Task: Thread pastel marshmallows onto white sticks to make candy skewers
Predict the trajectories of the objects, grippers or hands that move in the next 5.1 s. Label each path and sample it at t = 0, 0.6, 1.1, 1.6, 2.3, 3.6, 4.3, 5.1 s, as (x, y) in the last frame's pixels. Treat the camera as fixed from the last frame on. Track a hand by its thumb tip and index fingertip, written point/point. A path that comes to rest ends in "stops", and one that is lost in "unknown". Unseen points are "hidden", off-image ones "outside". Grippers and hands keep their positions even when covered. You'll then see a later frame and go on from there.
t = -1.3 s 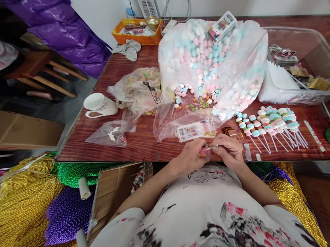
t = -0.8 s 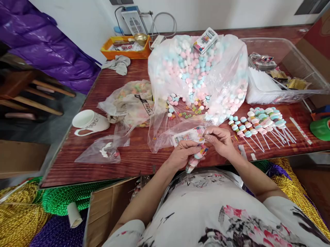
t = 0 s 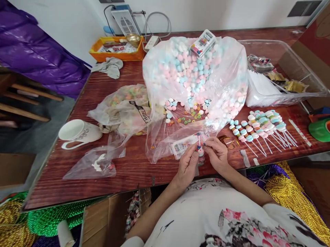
wrapped marshmallow skewer: (200, 152) (198, 171) (195, 175) hidden hidden (199, 158) (199, 161) (203, 179)
gold twist tie: hidden hidden hidden hidden hidden (197, 154) (203, 155) (211, 175)
left hand: (198, 152)/(203, 145) (206, 156)/(202, 164) (206, 163)/(202, 170) (207, 170)/(203, 175) (210, 170)/(207, 175) (201, 159)/(202, 166) (202, 157)/(203, 163) (211, 177)/(204, 184)
right hand: (204, 147)/(201, 146) (206, 150)/(202, 146) (209, 157)/(206, 157) (208, 164)/(208, 167) (214, 167)/(213, 170) (204, 156)/(197, 156) (207, 160)/(205, 163) (211, 177)/(210, 178)

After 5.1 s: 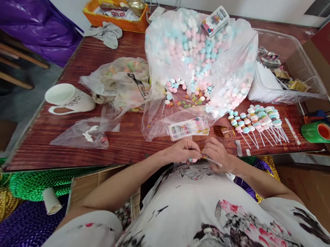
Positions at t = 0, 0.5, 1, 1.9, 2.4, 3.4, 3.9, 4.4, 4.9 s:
wrapped marshmallow skewer: (197, 158) (186, 171) (187, 145) (192, 132) (143, 179) hidden hidden hidden hidden
gold twist tie: (205, 156) (199, 177) hidden hidden (151, 178) hidden hidden hidden hidden
left hand: (205, 157)/(198, 163) (198, 176)/(195, 171) (191, 148)/(187, 146) (194, 138)/(197, 134) (139, 179)/(147, 174) (190, 132)/(187, 134) (191, 129)/(190, 132) (188, 131)/(188, 134) (188, 131)/(188, 133)
right hand: (205, 158)/(203, 159) (204, 175)/(200, 178) (199, 151)/(199, 156) (195, 130)/(198, 136) (180, 154)/(181, 156) (241, 139)/(237, 138) (242, 137)/(241, 140) (244, 134)/(241, 131) (253, 134)/(250, 134)

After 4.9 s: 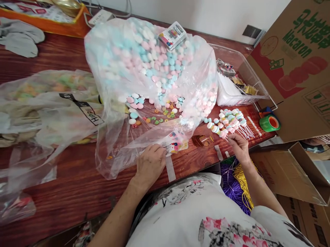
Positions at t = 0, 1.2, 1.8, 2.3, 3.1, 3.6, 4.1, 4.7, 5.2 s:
pastel marshmallow skewer: (216, 130) (198, 146) (196, 150) (199, 153) (198, 142) (180, 145) (188, 154) (199, 165) (202, 153)
clear printed candy sleeve: (172, 143) (172, 143) (171, 144) (173, 145) (173, 148) (172, 153) (171, 153) (178, 165) (174, 164)
left hand: (165, 152)/(165, 154) (168, 152)/(168, 153) (169, 156)/(171, 154) (168, 155)/(167, 157) (170, 157)/(168, 160) (169, 164)/(171, 166) (168, 162)/(165, 166) (168, 168)/(170, 169) (166, 170)/(165, 171)
right hand: (229, 139)/(227, 140) (217, 150)/(212, 148) (215, 152)/(212, 153) (216, 155)/(215, 157) (199, 157)/(200, 157) (188, 154)/(192, 157) unknown

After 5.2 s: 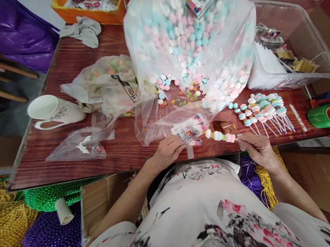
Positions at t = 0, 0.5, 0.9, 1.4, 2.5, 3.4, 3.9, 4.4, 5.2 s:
pastel marshmallow skewer: (221, 137) (218, 142) (217, 147) (222, 134) (216, 151) (208, 150) (203, 155) (197, 151) (185, 145)
clear printed candy sleeve: (193, 143) (194, 141) (196, 145) (195, 145) (201, 151) (201, 149) (199, 155) (194, 152) (185, 145)
left hand: (185, 146)/(184, 147) (189, 146)/(185, 147) (189, 148)/(188, 148) (188, 146)/(189, 148) (192, 151)/(197, 151) (205, 157)/(199, 150) (203, 164)/(196, 159) (208, 163)/(207, 154) (194, 135)/(195, 138)
right hand: (239, 144)/(234, 142) (235, 149)/(230, 147) (235, 151)/(230, 148) (236, 144)/(232, 143) (234, 151)/(233, 155) (227, 155)/(222, 153) (222, 154)/(217, 155) (210, 158)/(205, 156) (198, 130)/(197, 130)

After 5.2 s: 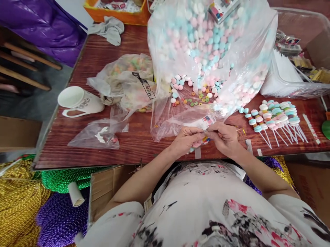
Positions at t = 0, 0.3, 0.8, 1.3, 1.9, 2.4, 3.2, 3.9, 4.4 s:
pastel marshmallow skewer: (197, 144) (199, 142) (197, 153) (189, 157) (189, 157) (204, 146) stops
clear printed candy sleeve: (197, 144) (199, 142) (197, 153) (189, 157) (189, 157) (204, 146) stops
left hand: (208, 135)/(207, 138) (204, 130)/(204, 133) (202, 140)/(199, 148) (203, 143)/(197, 150) (201, 146)/(195, 154) (204, 149)/(204, 152) (207, 137)/(206, 142) (207, 140)/(206, 143) (207, 140)/(206, 145)
right hand: (212, 131)/(210, 131) (207, 134)/(205, 137) (202, 134)/(202, 134) (207, 141)/(199, 139) (207, 144)/(201, 141) (224, 139)/(221, 139) (242, 133)/(239, 135) (244, 134)/(242, 136) (240, 134)/(239, 135)

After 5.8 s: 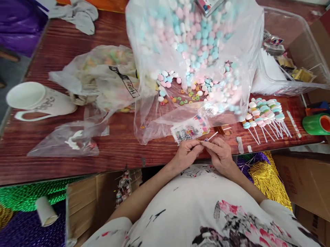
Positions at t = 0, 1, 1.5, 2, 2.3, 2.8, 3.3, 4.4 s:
pastel marshmallow skewer: (203, 144) (203, 148) (188, 168) (190, 142) (196, 116) (189, 147) (183, 137) (179, 172)
clear printed candy sleeve: (203, 144) (203, 148) (188, 168) (190, 142) (196, 116) (189, 147) (183, 137) (179, 172)
left hand: (203, 145)/(199, 154) (204, 149)/(200, 158) (203, 172)/(202, 174) unknown
right hand: (209, 147)/(199, 143) (205, 151)/(207, 149) (210, 172)/(205, 174) (203, 150)/(202, 154) (200, 140)/(203, 148) (198, 132)/(200, 137) (212, 139)/(210, 142) (200, 149)/(194, 150)

